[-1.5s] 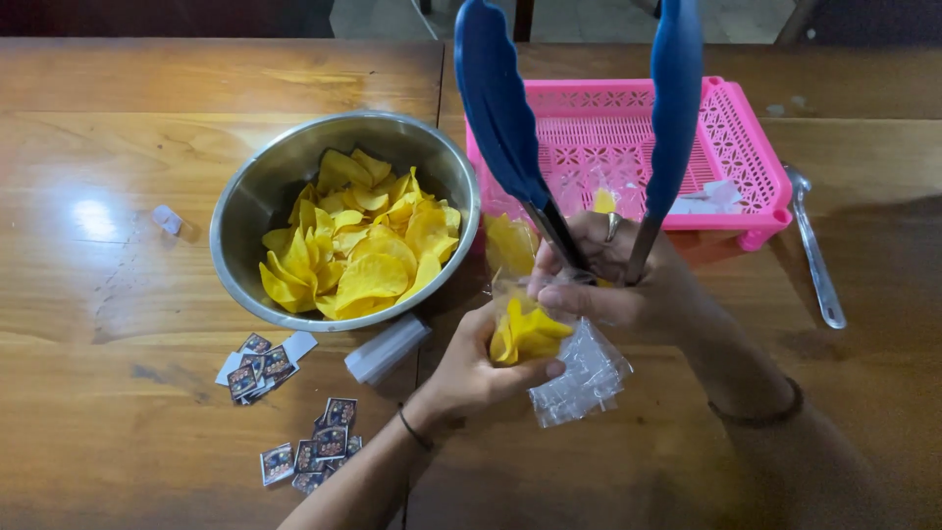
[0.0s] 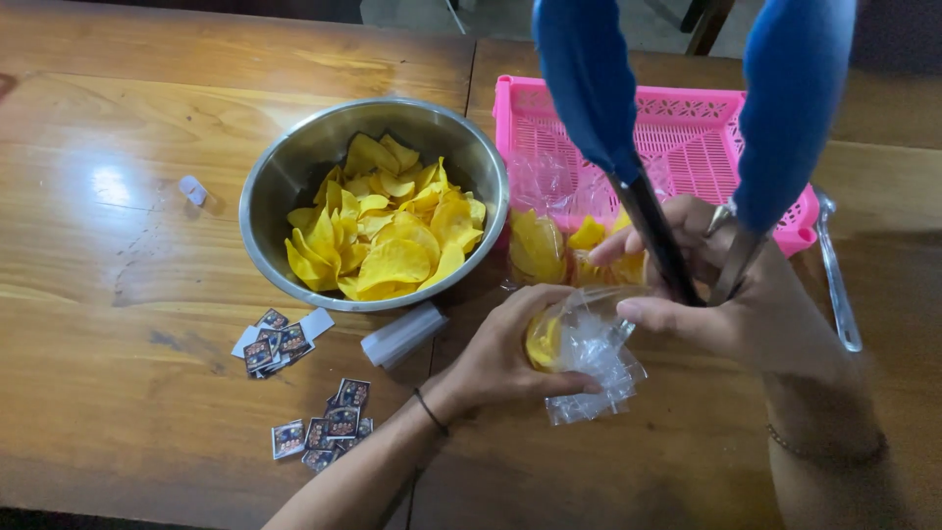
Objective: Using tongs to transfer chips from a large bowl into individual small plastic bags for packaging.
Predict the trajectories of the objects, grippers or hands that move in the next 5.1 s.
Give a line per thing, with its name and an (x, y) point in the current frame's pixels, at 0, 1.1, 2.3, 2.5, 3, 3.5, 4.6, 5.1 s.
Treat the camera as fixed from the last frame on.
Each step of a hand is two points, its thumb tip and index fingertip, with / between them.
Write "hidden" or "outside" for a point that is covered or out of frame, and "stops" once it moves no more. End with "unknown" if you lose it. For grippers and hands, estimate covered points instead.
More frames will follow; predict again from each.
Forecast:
blue-tipped metal tongs: (689, 199) (613, 175) (498, 193) (542, 187) (525, 187) (486, 200) (740, 177) (759, 192)
small clear bag of chips: (571, 336) (564, 329) (570, 348) (573, 348) (571, 352) (567, 355) (530, 302) (539, 308)
pair of large yellow chips: hidden hidden hidden hidden hidden hidden (560, 172) (581, 223)
left hand: (592, 391)/(582, 300) (593, 364)/(571, 320) (583, 389)/(571, 314) (582, 393)/(573, 319) (583, 392)/(573, 318) (571, 402)/(568, 320) (569, 332)/(547, 276) (569, 351)/(577, 302)
right hand: (620, 315)/(620, 261) (640, 260)/(601, 211) (459, 207)/(484, 191) (502, 198)/(524, 180) (479, 206)/(506, 184) (411, 214)/(457, 206) (746, 205)/(749, 163) (753, 220)/(755, 165)

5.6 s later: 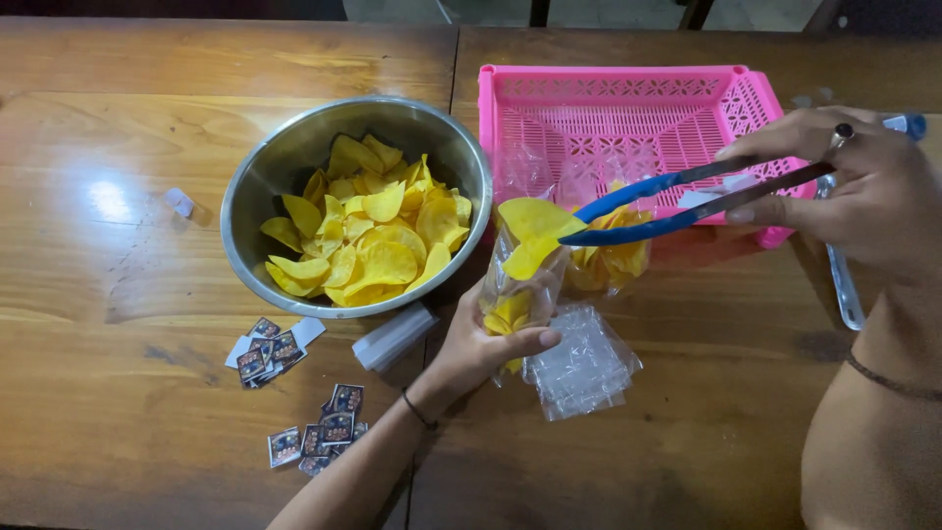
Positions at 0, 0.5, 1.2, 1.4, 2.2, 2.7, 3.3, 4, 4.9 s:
blue-tipped metal tongs: (729, 185) (731, 184) (717, 185) (723, 160) (579, 178) (589, 165) (602, 155) (593, 189) (597, 205)
small clear bag of chips: (515, 297) (510, 299) (505, 290) (506, 285) (517, 293) (525, 280) (522, 284) (520, 295) (523, 295)
pair of large yellow chips: (536, 234) (539, 237) (518, 277) (522, 273) (533, 278) (544, 264) (543, 273) (536, 288) (539, 290)
left hand: (554, 333)/(550, 278) (545, 334)/(543, 264) (544, 327)/(540, 276) (541, 321)/(532, 278) (562, 333)/(547, 270) (555, 336)/(545, 285) (539, 327)/(532, 272) (549, 329)/(532, 269) (553, 330)/(541, 272)
right hand: (728, 221)/(732, 157) (731, 216)/(726, 156) (722, 215)/(721, 154) (739, 193)/(737, 136) (536, 277)/(551, 253) (555, 252)/(564, 233) (553, 254)/(556, 228) (549, 267)/(565, 233) (551, 279)/(566, 253)

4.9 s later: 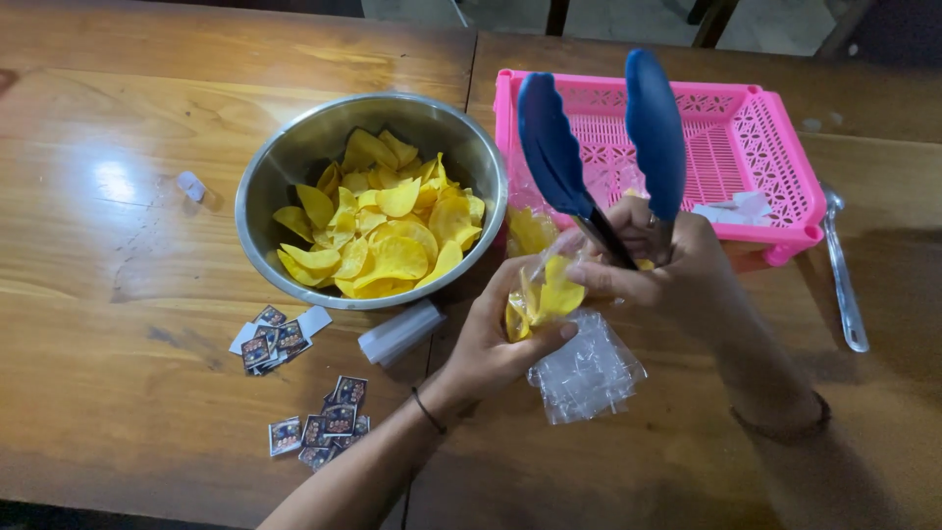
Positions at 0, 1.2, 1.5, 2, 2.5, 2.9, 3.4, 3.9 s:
blue-tipped metal tongs: (621, 209) (567, 232) (586, 210) (574, 236) (622, 194) (663, 195) (602, 225) (639, 228)
small clear bag of chips: (542, 294) (525, 297) (526, 293) (530, 313) (544, 308) (550, 309) (561, 327) (563, 325)
pair of large yellow chips: (558, 290) (535, 293) (538, 288) (538, 308) (538, 305) (541, 306) (560, 321) (566, 319)
left hand: (571, 330)/(560, 273) (550, 317)/(548, 266) (543, 320)/(536, 268) (564, 353)/(559, 278) (582, 350)/(558, 275) (589, 358)/(564, 290) (601, 374)/(591, 302) (593, 366)/(586, 296)
right hand: (571, 280)/(588, 255) (549, 303)/(573, 292) (543, 297)/(553, 260) (557, 312)/(562, 278) (570, 286)/(584, 255) (596, 275)/(606, 247) (594, 307)/(624, 287) (591, 292)/(593, 272)

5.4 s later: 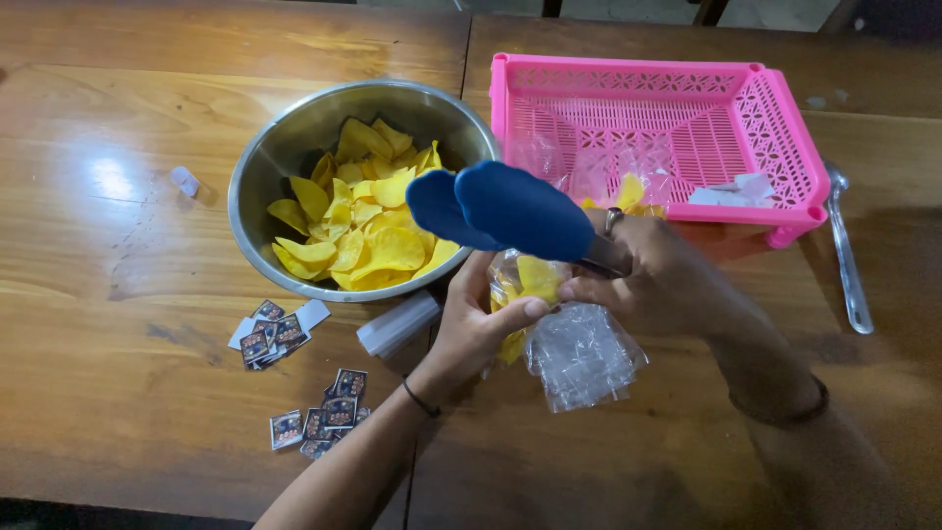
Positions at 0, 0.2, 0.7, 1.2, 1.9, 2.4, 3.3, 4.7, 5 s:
blue-tipped metal tongs: (559, 240) (562, 226) (645, 179) (651, 202) (659, 181) (634, 183) (665, 166) (630, 187) (636, 190)
small clear bag of chips: (525, 291) (525, 289) (531, 289) (529, 289) (540, 297) (549, 299) (554, 302) (565, 307) (573, 314)
pair of large yellow chips: (537, 280) (537, 277) (543, 282) (538, 288) (539, 297) (540, 302) (542, 303) hidden hidden
left hand: (542, 308)/(529, 229) (545, 304)/(537, 243) (569, 329)/(552, 264) (573, 331)/(564, 264) (578, 330)/(570, 273) (583, 335)/(577, 281) (590, 344)/(579, 280) (585, 338)/(582, 277) (595, 345)/(594, 287)
right hand: (564, 291)/(573, 274) (557, 292)/(575, 271) (554, 269)/(572, 229) (556, 277)/(568, 236) (574, 265)/(583, 230) (570, 267)/(578, 232) (581, 259)/(600, 220) (588, 263)/(592, 235) (589, 272)/(594, 243)

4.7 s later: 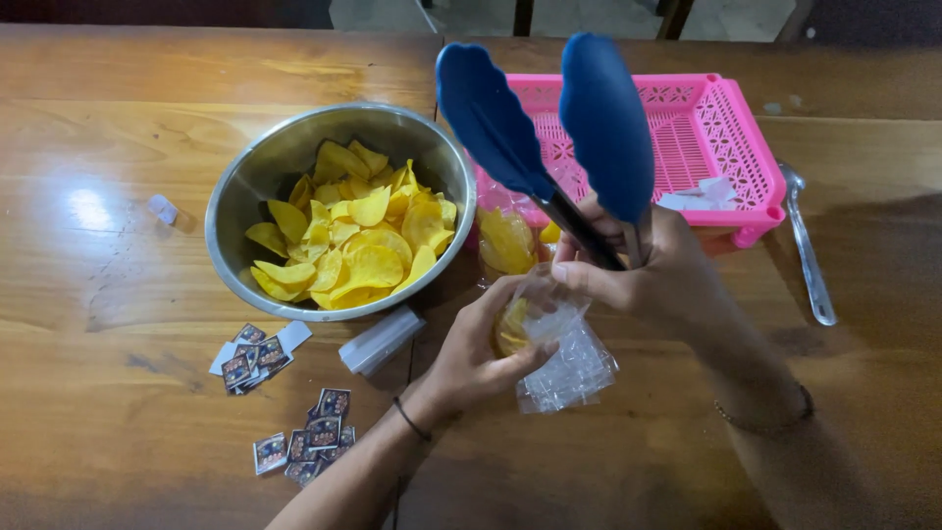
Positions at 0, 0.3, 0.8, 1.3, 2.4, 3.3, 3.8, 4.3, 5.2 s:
blue-tipped metal tongs: (586, 199) (590, 202) (586, 196) (622, 177) (517, 155) (487, 167) (422, 147) (474, 143) (421, 156)
left hand: (554, 344)/(549, 286) (564, 351)/(560, 294) (559, 356)/(552, 291) (554, 347)/(545, 285) (540, 338)/(534, 278) (535, 334)/(528, 272) (538, 336)/(530, 272) (543, 338)/(530, 285) (541, 340)/(529, 291)
right hand: (552, 272)/(554, 245) (553, 281)/(555, 253) (551, 279)/(553, 249) (570, 256)/(576, 219) (459, 213)/(461, 144) (430, 197)/(435, 166) (391, 141)/(366, 163) (412, 156)/(413, 158) (385, 153)/(366, 166)

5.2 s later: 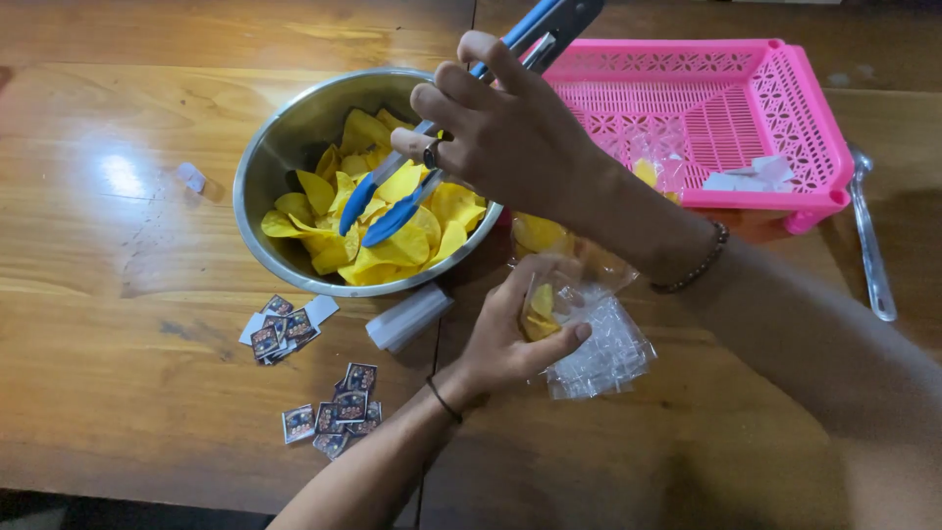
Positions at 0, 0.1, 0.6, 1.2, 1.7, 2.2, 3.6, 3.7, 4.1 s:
blue-tipped metal tongs: (464, 125) (455, 124) (448, 114) (452, 150) (524, 138) (671, 193) (732, 228) stops
small clear bag of chips: (562, 297) (562, 296) (562, 297) (555, 297) (556, 292) (530, 270) (518, 271) stops
single yellow chip: hidden hidden hidden hidden hidden (497, 147) (523, 232) (525, 232) (522, 241)
left hand: (588, 328)/(575, 275) (588, 327)/(575, 274) (588, 327)/(575, 275) (586, 325)/(565, 276) (584, 318)/(569, 261) (566, 285)/(537, 232) (554, 276)/(526, 225) (555, 276)/(528, 229) (556, 276)/(529, 235)
right hand: (426, 121)/(405, 135) (418, 121)/(401, 136) (409, 113)/(402, 125) (412, 162)/(394, 153) (461, 170)/(468, 127) (680, 239)/(675, 189) (727, 266)/(724, 204) stops

